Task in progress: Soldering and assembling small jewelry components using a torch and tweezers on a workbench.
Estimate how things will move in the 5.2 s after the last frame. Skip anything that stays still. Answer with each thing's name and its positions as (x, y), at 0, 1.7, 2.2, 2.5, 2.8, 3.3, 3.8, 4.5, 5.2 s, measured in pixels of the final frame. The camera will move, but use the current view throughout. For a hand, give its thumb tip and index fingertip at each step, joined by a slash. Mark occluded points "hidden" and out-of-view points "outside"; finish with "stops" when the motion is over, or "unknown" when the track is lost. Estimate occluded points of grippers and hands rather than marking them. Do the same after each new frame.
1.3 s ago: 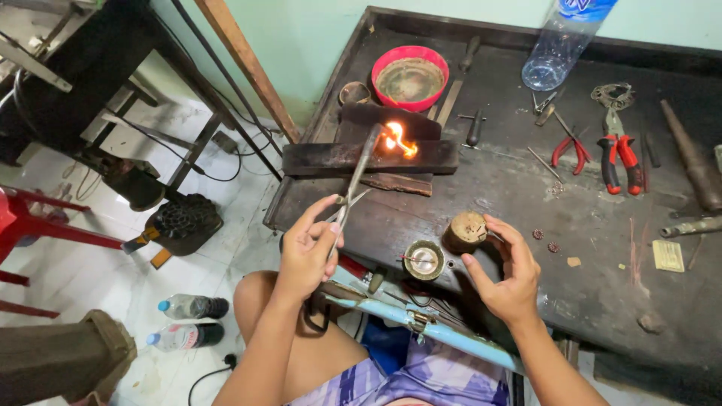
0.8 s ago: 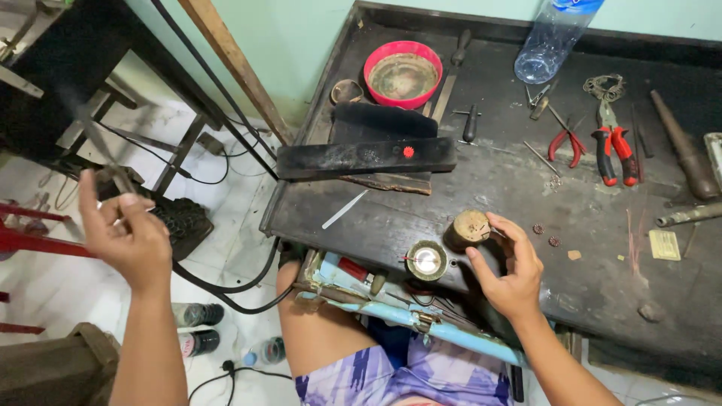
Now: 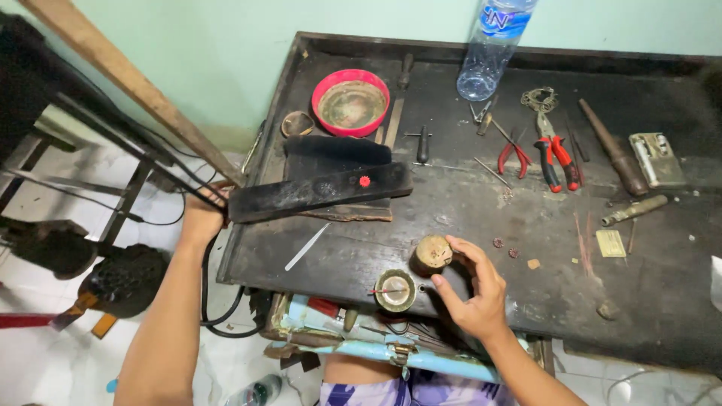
light blue drawer: (404, 336) (409, 340) (402, 364) (401, 364) (409, 368) stops
steel tweezers: (307, 246) (307, 246) (307, 246) (307, 246) (307, 246) (335, 214) (349, 208) (350, 209) (350, 217)
small round beaded jewelry piece: (364, 180) (364, 180) (364, 180) (364, 180) (364, 180) (364, 180) (364, 180) (366, 183) (372, 198)
left hand: (227, 196)/(233, 185) (410, 373)/(401, 350) outside outside (344, 277)/(343, 273) (330, 227)/(331, 220) (349, 214)/(349, 209) (350, 213)/(350, 209) (349, 221)/(353, 224)

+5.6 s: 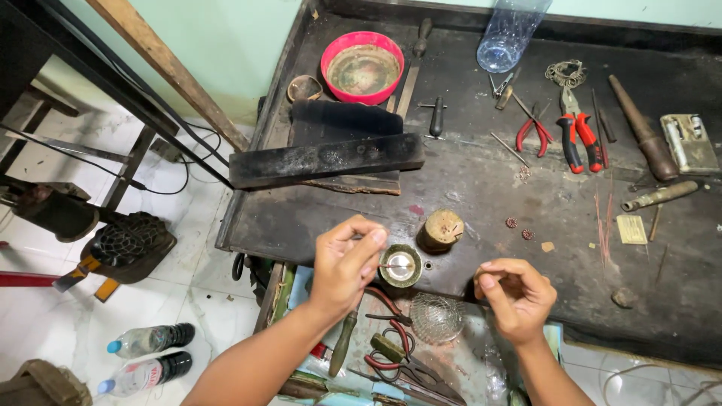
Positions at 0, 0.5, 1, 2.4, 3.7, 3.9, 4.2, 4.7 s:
steel tweezers: (385, 230) (403, 244) (400, 245) (400, 244) (345, 217) (347, 217) hidden hidden
small round beaded jewelry piece: (415, 210) (434, 232) (431, 233) (428, 228) hidden hidden hidden (471, 307)
clear patterned glass bowl: (435, 317) (435, 317) (435, 317) (435, 317) (436, 319) (442, 329) (457, 341) (477, 307)
left hand: (383, 235)/(383, 238) (393, 256)/(395, 260) (390, 254)/(393, 259) (390, 251)/(397, 259) (364, 201)/(367, 207) (365, 204)/(368, 211) (389, 234)/(391, 240) (433, 309)/(433, 307)
right hand: (485, 274)/(487, 271) (486, 274)/(487, 272) (486, 276)/(488, 272) (487, 275)/(489, 271) (423, 340)/(448, 301) (429, 356)/(457, 305) (450, 372)/(474, 310) (462, 343)/(505, 277)

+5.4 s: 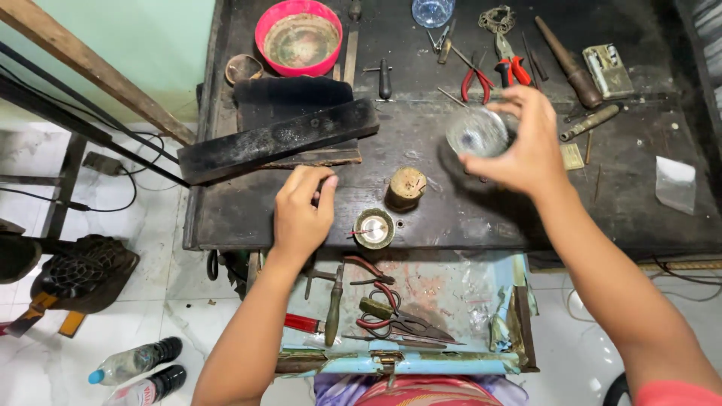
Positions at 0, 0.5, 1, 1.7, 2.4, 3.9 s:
small round beaded jewelry piece: (468, 140) (441, 123) (417, 109) stops
clear patterned glass bowl: (476, 135) (426, 105) stops
small round beaded jewelry piece: (468, 167) (468, 167) (468, 171) (417, 221) (405, 221) (402, 222)
left hand: (332, 179)/(332, 177) (337, 193)/(334, 187) (354, 239)/(351, 222) (349, 235)/(352, 229) (345, 224)/(347, 223) (350, 224)/(353, 223)
right hand: (463, 162)/(504, 97) (424, 131)/(448, 78) (466, 184)/(463, 160) (420, 229)/(422, 211) (411, 229)/(409, 216) (409, 229)/(408, 217)

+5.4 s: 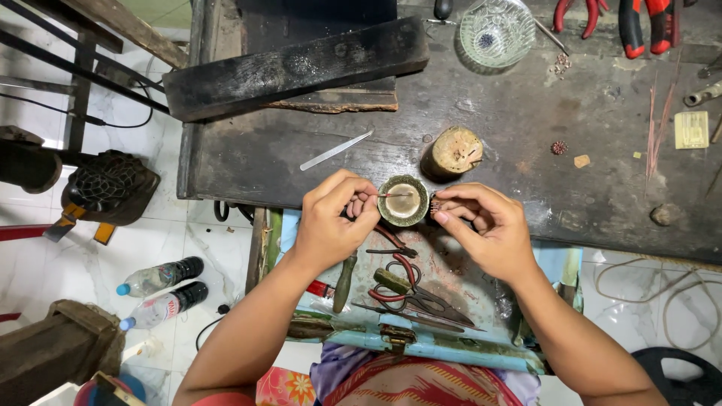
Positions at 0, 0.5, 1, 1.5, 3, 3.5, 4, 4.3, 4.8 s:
thin copper applicator wire: (390, 195) (393, 202) (390, 204) (403, 206) (404, 206) (404, 207) (404, 206) (405, 207) (371, 189)
left hand: (372, 198)/(375, 197) (375, 202)/(378, 204) (375, 201)/(378, 203) (381, 203)/(384, 204) (382, 203)/(385, 203) (382, 204)/(385, 204) (383, 205)/(387, 204) (383, 205)/(387, 203) (361, 191)/(355, 198)

